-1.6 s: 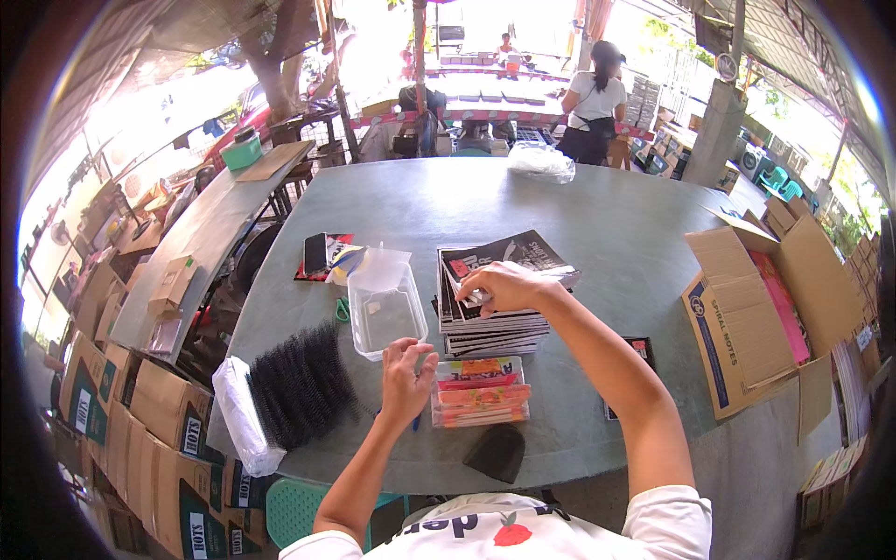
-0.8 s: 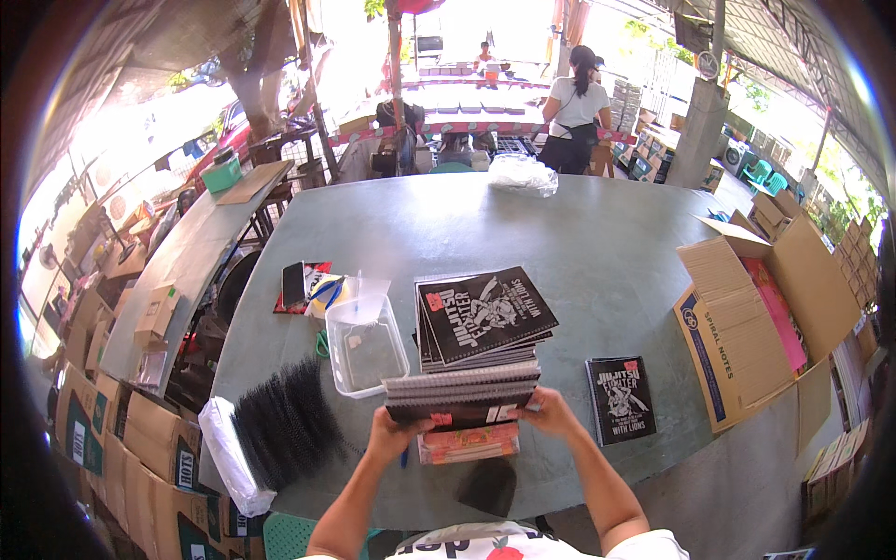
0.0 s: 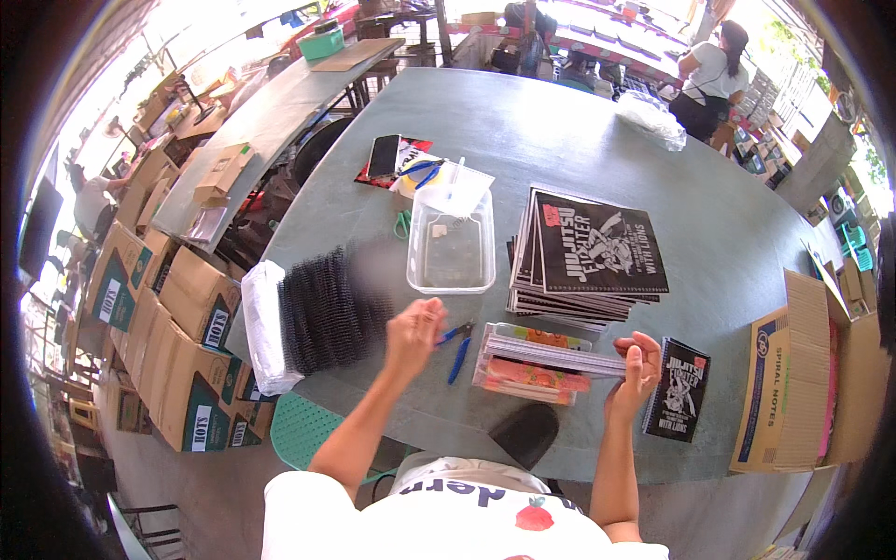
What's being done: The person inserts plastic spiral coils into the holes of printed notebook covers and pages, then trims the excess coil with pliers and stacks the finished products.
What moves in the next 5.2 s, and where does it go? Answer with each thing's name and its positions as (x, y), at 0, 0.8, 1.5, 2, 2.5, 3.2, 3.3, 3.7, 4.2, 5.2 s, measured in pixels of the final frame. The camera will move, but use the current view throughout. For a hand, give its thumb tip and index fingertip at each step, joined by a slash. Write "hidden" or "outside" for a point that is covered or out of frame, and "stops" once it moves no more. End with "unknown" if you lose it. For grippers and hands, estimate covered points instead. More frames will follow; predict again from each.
bunch of unbound black notebooks: (552, 357) (553, 360) (570, 362) (554, 336) stops
black spiral coil: hidden (323, 334) (404, 389) (438, 358) (466, 367) (440, 339) (439, 341) (439, 335) (431, 336) (408, 356)
left hand: (434, 309)/(433, 316) (276, 313)/(285, 304) (418, 320)/(425, 327) (454, 380)/(440, 320) (473, 393)/(462, 338) (455, 340)/(458, 331) (460, 343)/(460, 334) (462, 344)/(457, 334) (447, 343)/(445, 322) (536, 432)/(542, 403)
right hand: (616, 344)/(614, 339) (500, 379)/(482, 363) (496, 388)/(483, 366) (475, 350)/(491, 335) (473, 347)/(485, 345) (487, 338)/(487, 324) (483, 338)/(483, 325) (479, 342)/(482, 331) (465, 341)/(475, 329) (474, 345)/(481, 331)

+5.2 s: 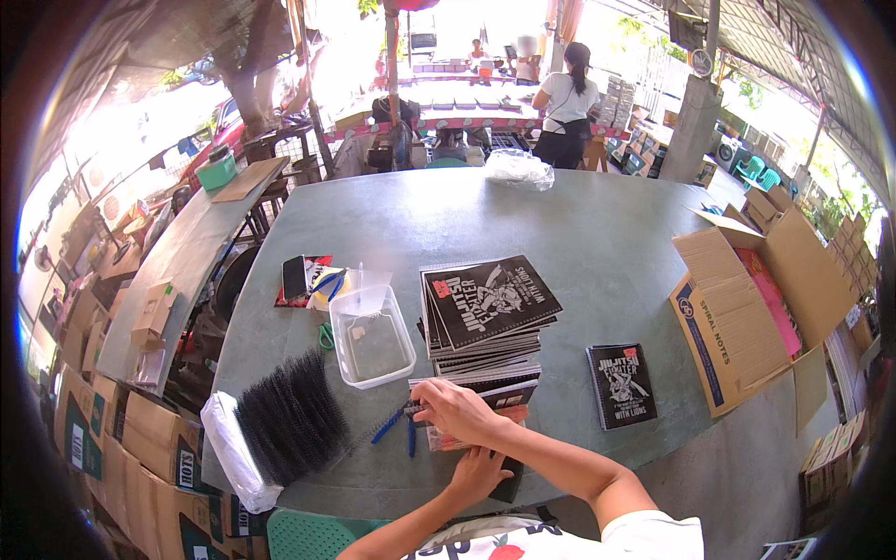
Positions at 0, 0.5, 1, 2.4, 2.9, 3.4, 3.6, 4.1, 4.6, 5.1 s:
black Jiujitsu notebook: (476, 400) (476, 405) (476, 399) (472, 403) (463, 403) (471, 408) (460, 410) (470, 410) (473, 410) (471, 425)
black rubber pad: (504, 479) (410, 422) (391, 409) (466, 414) (480, 406) (508, 414) (507, 484) (507, 477) stops
black spiral coil: (367, 437) (393, 408) (394, 408) (421, 408) (428, 408) (445, 408) (439, 411) (447, 413) (454, 411) (450, 425)
left hand: (509, 471)/(503, 445) (407, 424)/(400, 408) (391, 410)/(387, 394) (462, 413)/(462, 398) (468, 397)/(472, 386) (499, 417)/(497, 404) (507, 470)/(502, 457) (513, 411)/(506, 399) (530, 414)/(527, 400) (418, 455)/(391, 416)
right hand: (418, 413)/(419, 399) (463, 413)/(461, 400) (450, 411)/(448, 401) (501, 399)/(497, 395) (505, 395)/(493, 398) (519, 393)/(497, 400) (503, 404)/(493, 396) (515, 413)/(508, 402) (523, 412)/(518, 401) (459, 440)/(453, 422)

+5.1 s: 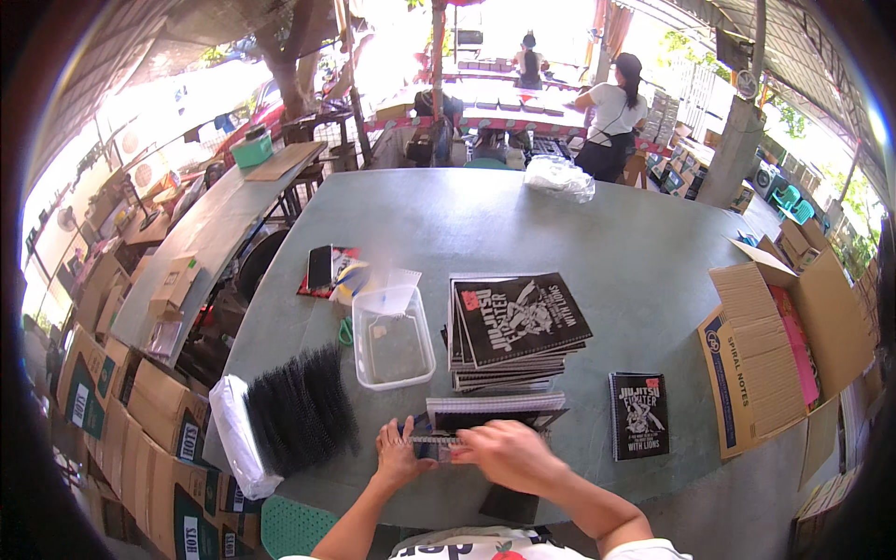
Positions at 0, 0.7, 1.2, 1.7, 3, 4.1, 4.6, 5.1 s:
black Jiujitsu notebook: (483, 444) (474, 424) (484, 420) (485, 416) (631, 435) (642, 416) stops
blue-handled pliers: (412, 433) (394, 447) (397, 453) (379, 439) (403, 439) (404, 460) stops
black spiral coil: (462, 441) (463, 417) (475, 415) (478, 409) (607, 447) (618, 418) stops
black spiral coil: hidden hidden hidden hidden hidden hidden (304, 403) (354, 442)
left hand: (425, 461)/(403, 419) (409, 455)/(415, 441) (417, 454)/(432, 444) (392, 442)/(390, 434) (398, 443)/(379, 429) (367, 411)/(346, 407) (292, 396)/(297, 401) (368, 432)/(368, 425)
right hand: (469, 457)/(465, 438) (423, 423)/(402, 407) (425, 417)/(425, 403) (428, 411)/(430, 400) (661, 422)/(668, 422) outside (447, 433)/(440, 394) (460, 449)/(448, 429)

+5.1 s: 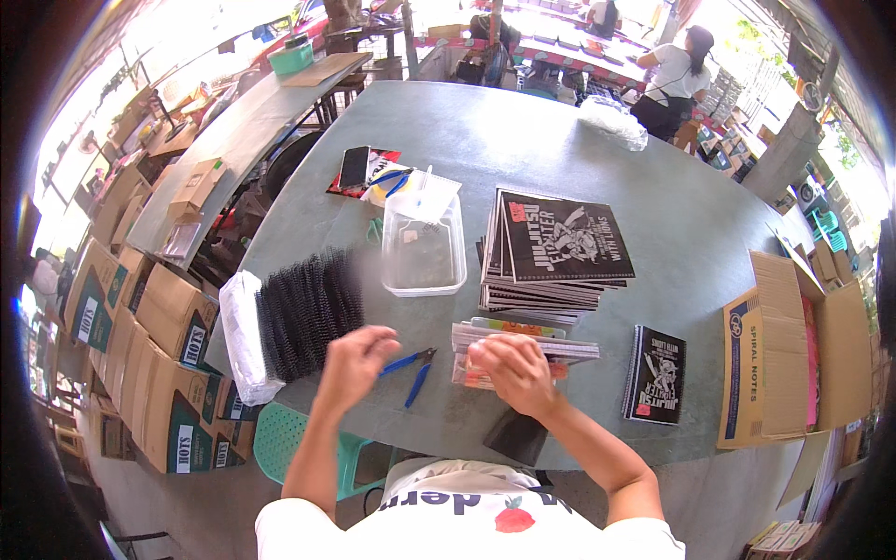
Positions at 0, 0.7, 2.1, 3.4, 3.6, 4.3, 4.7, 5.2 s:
black Jiujitsu notebook: (526, 353) (529, 365) (526, 342) (514, 348) (501, 346) (502, 347) (495, 345) (501, 336)
black rubber pad: (515, 435) (515, 435) (515, 435) (428, 346) (450, 370) (461, 345) (484, 390) (507, 367)
black spiral coil: (367, 350) (409, 348) (419, 336) (429, 336) (433, 333) (469, 335) (476, 334) (475, 319)
left hand: (383, 340)/(384, 333) (420, 346)/(415, 331) (420, 341)/(416, 331) (421, 347)/(421, 326) (436, 357)/(442, 338) (444, 334)/(446, 314) (478, 362)/(487, 346) (491, 349)/(506, 332)
right hand: (478, 370)/(471, 345) (490, 373)/(479, 356) (443, 336)/(451, 321) (497, 349)/(492, 337) (489, 353)/(483, 334) (541, 357)/(541, 349) (536, 348)/(535, 337) (543, 352)/(538, 344)

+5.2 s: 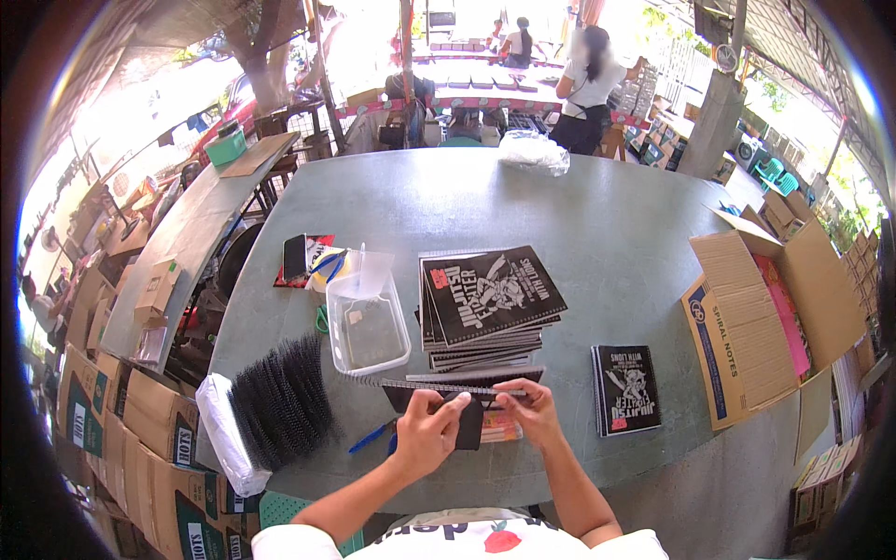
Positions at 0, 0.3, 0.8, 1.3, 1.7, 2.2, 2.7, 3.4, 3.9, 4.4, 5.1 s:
black Jiujitsu notebook: (455, 395) (456, 390) (459, 397) (469, 410) (469, 406) (463, 407) (454, 394) (455, 396) (456, 392) (488, 390) (626, 390)
blue-handled pliers: (378, 437) (378, 437) (378, 437) (378, 437) (378, 437) (378, 437) (360, 443) (372, 407) (376, 403) (381, 442) (382, 419)
black rubber pad: (463, 423) (476, 436) (503, 448) (493, 480) stops
black spiral coil: (427, 385) (443, 378) (446, 389) (443, 411) (446, 405) (449, 403) (448, 380) (452, 386) (454, 373) (490, 380) (597, 387)
left hand: (447, 409)/(455, 392) (465, 415)/(476, 398) (493, 437)/(497, 422) (489, 416)/(493, 396) (519, 421)/(521, 402) (473, 444)/(470, 427) (367, 454)/(363, 437) (385, 417)/(379, 403) (393, 413)/(391, 402) (390, 458)/(384, 441) (384, 427)/(367, 410)
right hand: (499, 401)/(494, 394) (505, 394)/(494, 390) (506, 400)/(492, 398) (507, 412)/(505, 401) (518, 413)/(514, 405) (512, 411)/(511, 396) (392, 389)/(391, 381) (397, 385)/(387, 372) (393, 379)/(388, 360) (527, 403)/(526, 388) (586, 393)/(602, 376)

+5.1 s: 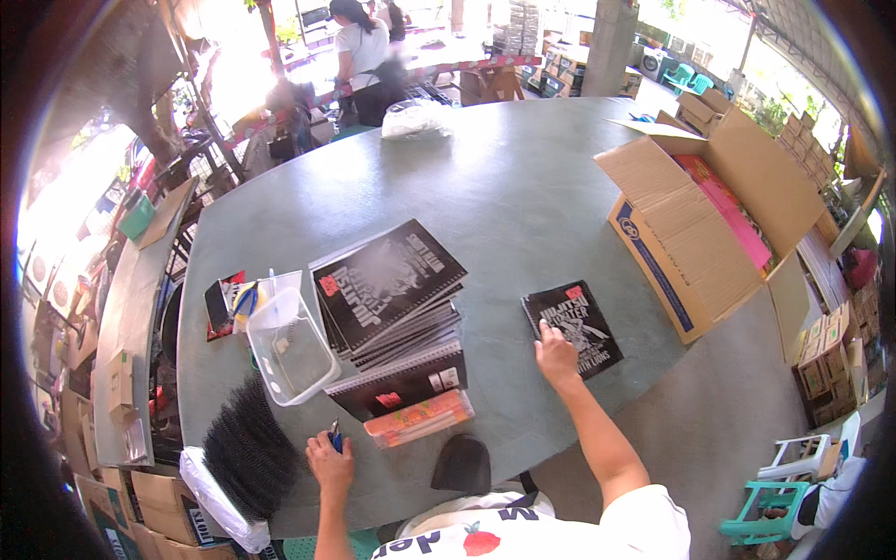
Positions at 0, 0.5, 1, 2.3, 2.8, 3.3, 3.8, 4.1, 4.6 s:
black Jiujitsu notebook: (388, 283) (389, 278) (378, 321) (410, 385) (405, 383) (410, 389) (413, 392) (399, 393) (403, 388)
blue-handled pliers: (336, 438) (339, 404) (341, 405) (333, 411) stops
black spiral coil: hidden hidden hidden (218, 461) (322, 441) (324, 445) (348, 430) (336, 430) (335, 419)
left hand: (346, 443)/(324, 432) (349, 407)/(322, 397) (349, 408)/(327, 399) (204, 460)/(205, 456) (362, 455)/(319, 409) (331, 443)/(329, 434) (353, 424)/(347, 418) (344, 425)/(333, 415) (345, 417)/(339, 412)
right hand: (533, 345)/(544, 322) (396, 334)/(376, 309) (366, 314)/(356, 297) (341, 415)/(347, 405) (341, 417)/(348, 401) (351, 428)/(360, 417) (365, 414)/(357, 409) (363, 409)/(352, 403) (362, 408)/(353, 395)

